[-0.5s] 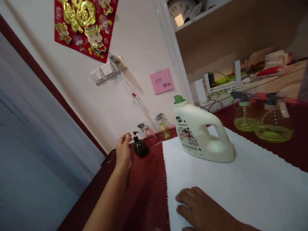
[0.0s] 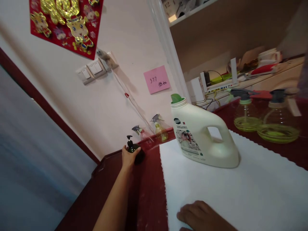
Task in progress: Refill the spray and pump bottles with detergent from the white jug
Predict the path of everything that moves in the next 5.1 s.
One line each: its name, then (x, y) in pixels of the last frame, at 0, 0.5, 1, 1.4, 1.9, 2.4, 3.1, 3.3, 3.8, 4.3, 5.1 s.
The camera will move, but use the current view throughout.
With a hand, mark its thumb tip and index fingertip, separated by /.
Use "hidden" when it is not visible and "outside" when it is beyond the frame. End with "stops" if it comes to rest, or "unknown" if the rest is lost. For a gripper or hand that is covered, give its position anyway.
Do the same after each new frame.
dark green round bottle: (135, 153) (135, 152) (158, 157) (186, 173) (188, 178) stops
black pump head with white tube: (130, 141) (127, 141) (143, 139) (168, 149) (172, 158) (158, 153) (165, 158) (163, 157) (161, 156) (129, 145) (139, 172)
left hand: (139, 147)/(127, 144) (140, 148)/(130, 146) (162, 153)/(151, 145) (197, 181)/(178, 155) (183, 168)/(174, 152) (164, 154)/(160, 148) (171, 158)/(167, 152) (169, 157)/(166, 151) (166, 155)/(161, 148) (131, 144)/(129, 137) (135, 179)/(140, 173)

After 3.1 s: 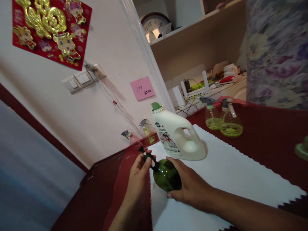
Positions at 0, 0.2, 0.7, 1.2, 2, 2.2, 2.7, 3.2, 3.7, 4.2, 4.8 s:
dark green round bottle: (167, 175) (167, 175) (167, 174) (167, 173) (167, 174) (168, 174) (167, 173) (163, 169) (164, 167) (167, 166) (159, 160)
black pump head with white tube: (147, 157) (146, 156) (144, 156) (116, 149) (129, 175) (131, 174) (124, 182) stops
white detergent jug with green spout: (178, 135) (178, 135) (178, 135) (178, 135) (178, 135) (178, 135) (178, 135) (178, 135) (177, 136) (175, 138) (194, 143)
left hand: (151, 156)/(149, 152) (149, 156)/(149, 151) (146, 154)/(144, 150) (118, 148)/(117, 142) (125, 182)/(130, 176) (130, 176)/(133, 166) (165, 190)/(160, 155) (166, 179)/(158, 154) (170, 174)/(156, 155) (171, 175)/(159, 155) (164, 168)/(151, 153)

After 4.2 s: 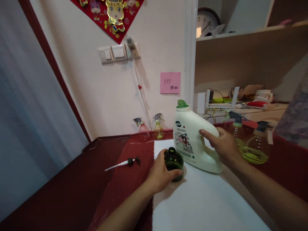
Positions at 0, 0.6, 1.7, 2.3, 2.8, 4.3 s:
dark green round bottle: (174, 164) (166, 156) (164, 157) stops
white detergent jug with green spout: (195, 139) (227, 151) (212, 151) (210, 147) (211, 144) (210, 138)
left hand: (181, 173)/(170, 150) (174, 164)/(162, 146) (171, 164)/(160, 147) stops
right hand: (200, 130)/(207, 134) (223, 138)/(227, 121) (205, 151)/(202, 136) (201, 147)/(199, 134) (200, 146)/(198, 133) (199, 144)/(194, 130)

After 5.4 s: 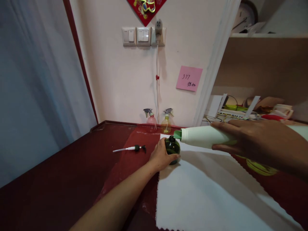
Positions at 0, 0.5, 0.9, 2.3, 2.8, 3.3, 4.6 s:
white detergent jug with green spout: (231, 138) (231, 138) (232, 138) hidden hidden hidden (222, 139)
left hand: (179, 156)/(170, 140) (179, 156)/(170, 140) (178, 157)/(169, 140) (178, 157)/(169, 140) (179, 157)/(170, 140) (178, 156)/(169, 140) (170, 140)/(168, 137)

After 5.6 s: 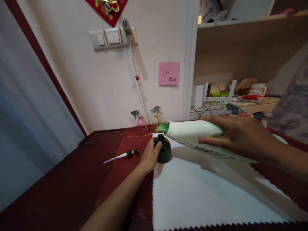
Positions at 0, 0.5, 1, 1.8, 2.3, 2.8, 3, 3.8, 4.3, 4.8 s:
white detergent jug with green spout: (209, 140) (212, 135) (214, 131) (216, 129) stops

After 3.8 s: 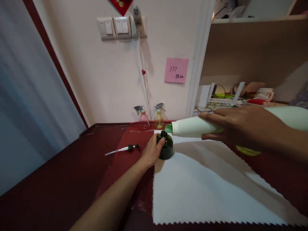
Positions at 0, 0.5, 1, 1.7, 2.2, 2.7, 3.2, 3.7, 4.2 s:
black pump head with white tube: (127, 148) (127, 148) (127, 148) (127, 148) (127, 148) (127, 148) (128, 145) (130, 142) (152, 92)
white detergent jug with green spout: (222, 126) (222, 127) (222, 126) (213, 129) (205, 130) (215, 128) stops
left hand: (163, 138)/(162, 134) (163, 137)/(162, 134) (163, 137)/(161, 134) (162, 136)/(160, 134) (162, 136)/(160, 133) (161, 135)/(158, 131) (143, 141)/(140, 133) (128, 144)/(131, 141) (157, 92)/(149, 89)
right hand: (206, 134)/(202, 118) (206, 133)/(201, 118) (206, 134)/(202, 119) (211, 114)/(214, 106) (216, 120)/(219, 117) (211, 135)/(218, 121) (180, 167)/(175, 155) (179, 169)/(173, 158) (180, 169)/(173, 158)

